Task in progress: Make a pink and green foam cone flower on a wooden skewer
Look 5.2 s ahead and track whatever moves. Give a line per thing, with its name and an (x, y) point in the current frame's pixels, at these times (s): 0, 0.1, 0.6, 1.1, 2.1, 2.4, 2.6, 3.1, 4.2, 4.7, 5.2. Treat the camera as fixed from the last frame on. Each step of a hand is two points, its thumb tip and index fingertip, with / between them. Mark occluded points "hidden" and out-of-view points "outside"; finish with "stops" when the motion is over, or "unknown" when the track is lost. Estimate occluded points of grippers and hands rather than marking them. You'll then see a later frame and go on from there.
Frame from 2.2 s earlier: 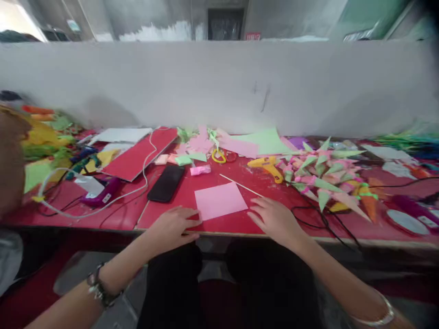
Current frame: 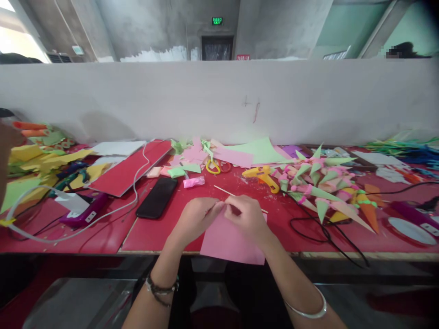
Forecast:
pink paper sheet: (233, 236) (231, 234) (216, 211) (229, 215) (224, 216) (223, 226) (223, 228) (221, 232) (228, 221) (232, 228) (247, 208)
left hand: (223, 203)/(211, 218) (218, 201)/(206, 215) (196, 192)/(185, 205) (221, 205)/(224, 207) (224, 204)/(224, 212) (228, 215)/(230, 214) (229, 219)/(227, 216) (226, 218)/(218, 216) (201, 188)/(199, 201) (200, 188)/(192, 205) (199, 191)/(197, 195)
right hand: (229, 207)/(228, 216) (233, 207)/(232, 215) (269, 188)/(262, 190) (230, 204)/(227, 211) (220, 215)/(228, 196) (211, 229)/(224, 211) (215, 230)/(225, 212) (219, 223)/(218, 212) (242, 197)/(239, 205) (243, 197)/(249, 214) (260, 189)/(261, 205)

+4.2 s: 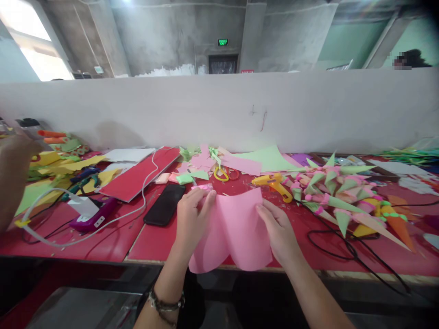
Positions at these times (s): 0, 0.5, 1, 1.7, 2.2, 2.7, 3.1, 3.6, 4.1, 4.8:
pink paper sheet: (240, 230) (245, 238) (261, 217) (270, 210) (284, 205) (248, 230) (241, 238) (249, 234) (241, 233) (240, 232)
pink paper half sheet: hidden hidden hidden (210, 206) (193, 195) (200, 209) stops
left hand: (213, 193)/(211, 207) (212, 193)/(203, 211) (210, 196)/(208, 201) (189, 187)/(183, 208) (171, 184)/(172, 201) (225, 216)/(228, 197) (228, 242)/(231, 216) (238, 257)/(237, 219) (237, 256)/(235, 217) (241, 255)/(237, 216)
right hand: (256, 204)/(252, 213) (257, 204)/(264, 223) (275, 196)/(276, 214) (295, 189)/(294, 208) (315, 187)/(304, 192) (253, 203)/(261, 215) (264, 233)/(242, 225) (272, 244)/(266, 248) (247, 226)/(247, 231) (238, 222)/(243, 227)

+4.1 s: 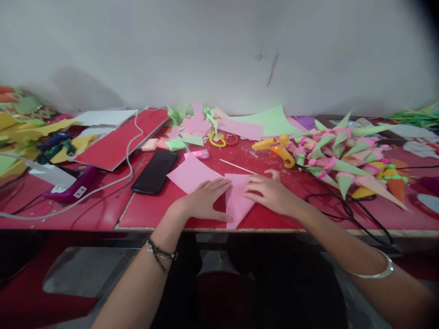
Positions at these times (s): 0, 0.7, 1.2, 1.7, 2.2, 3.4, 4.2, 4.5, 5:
left hand: (233, 220)/(232, 183) (237, 219)/(233, 182) (236, 218)/(233, 183) (232, 223)/(236, 188) (230, 224)/(236, 197) (224, 224)/(231, 222) (234, 216)/(236, 203) (230, 218)/(235, 198) (226, 223)/(233, 196)
right hand: (244, 192)/(244, 196) (235, 189)/(239, 193) (234, 187)/(238, 192) (236, 188)/(236, 192) (236, 186)/(238, 192) (236, 185)/(238, 191) (237, 185)/(239, 192) (237, 185)/(239, 191) (245, 200)/(233, 195)

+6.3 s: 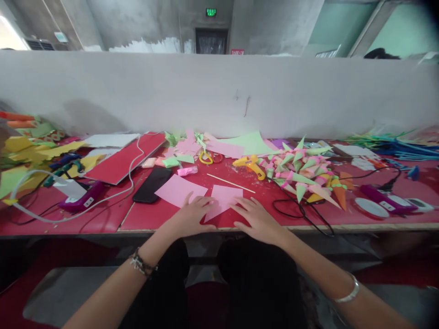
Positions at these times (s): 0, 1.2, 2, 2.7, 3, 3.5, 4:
pink paper sheet: (223, 199) (225, 213) (226, 206) (227, 206) (222, 206) stops
left hand: (215, 229)/(219, 205) (215, 226)/(223, 214) (220, 213)/(208, 216) (211, 219)/(222, 218) (196, 219)/(208, 218) (197, 220)/(209, 218) (202, 215)/(210, 215)
right hand: (235, 223)/(229, 207) (237, 222)/(230, 224) (228, 211)/(229, 209) (231, 210)/(237, 213) (234, 215)/(217, 207) (258, 225)/(237, 218) (233, 212)/(225, 198)

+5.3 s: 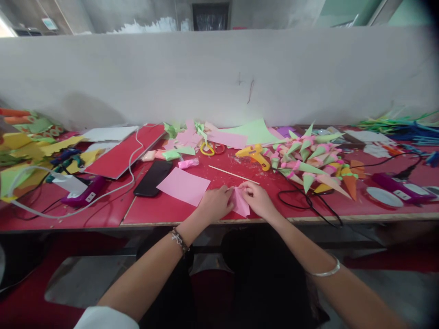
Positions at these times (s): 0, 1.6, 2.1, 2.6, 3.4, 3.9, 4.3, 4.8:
pink paper sheet: (238, 202) (236, 204) (232, 203) (224, 195) (228, 209) (224, 200) stops
narrow pink paper strip: hidden (271, 204) (227, 178) (187, 131) (193, 134) stops
left hand: (232, 201)/(232, 189) (235, 200)/(234, 187) (225, 180)/(223, 193) (186, 134)/(183, 133) (216, 223)/(224, 211) (218, 207)/(216, 210) (212, 201)/(206, 208) (211, 199)/(205, 204)
right hand: (242, 192)/(239, 190) (271, 207)/(265, 207) (238, 181)/(238, 170) (229, 205)/(232, 179) (240, 205)/(230, 207) (236, 201)/(235, 209) (234, 196)/(238, 204) (234, 195)/(239, 202)

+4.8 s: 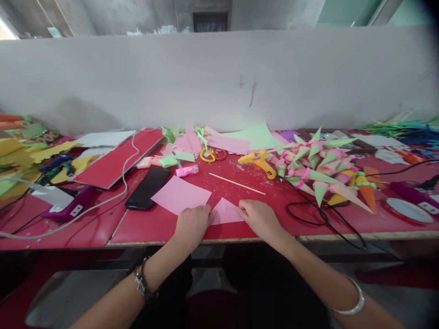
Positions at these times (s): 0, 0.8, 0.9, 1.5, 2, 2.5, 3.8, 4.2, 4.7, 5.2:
pink paper sheet: (225, 213) (220, 215) (225, 210) (223, 214) (226, 214) (227, 219) (218, 198) (217, 203) (223, 173) (225, 182)
left hand: (211, 212)/(205, 218) (206, 226)/(214, 211) (206, 225)/(214, 211) (204, 225)/(214, 212) (203, 224)/(215, 205) (234, 241)/(229, 234) (214, 190)/(208, 198) (210, 191)/(201, 203) (207, 176)/(208, 186) (226, 200)/(216, 165)
right hand: (238, 208)/(243, 216) (233, 211)/(223, 207) (221, 227)/(209, 223) (247, 230)/(232, 224) (270, 225)/(260, 224) (242, 240)/(236, 237) (233, 185)/(228, 188) (236, 190)/(234, 196) (231, 181)/(228, 176) (228, 190)/(226, 188)

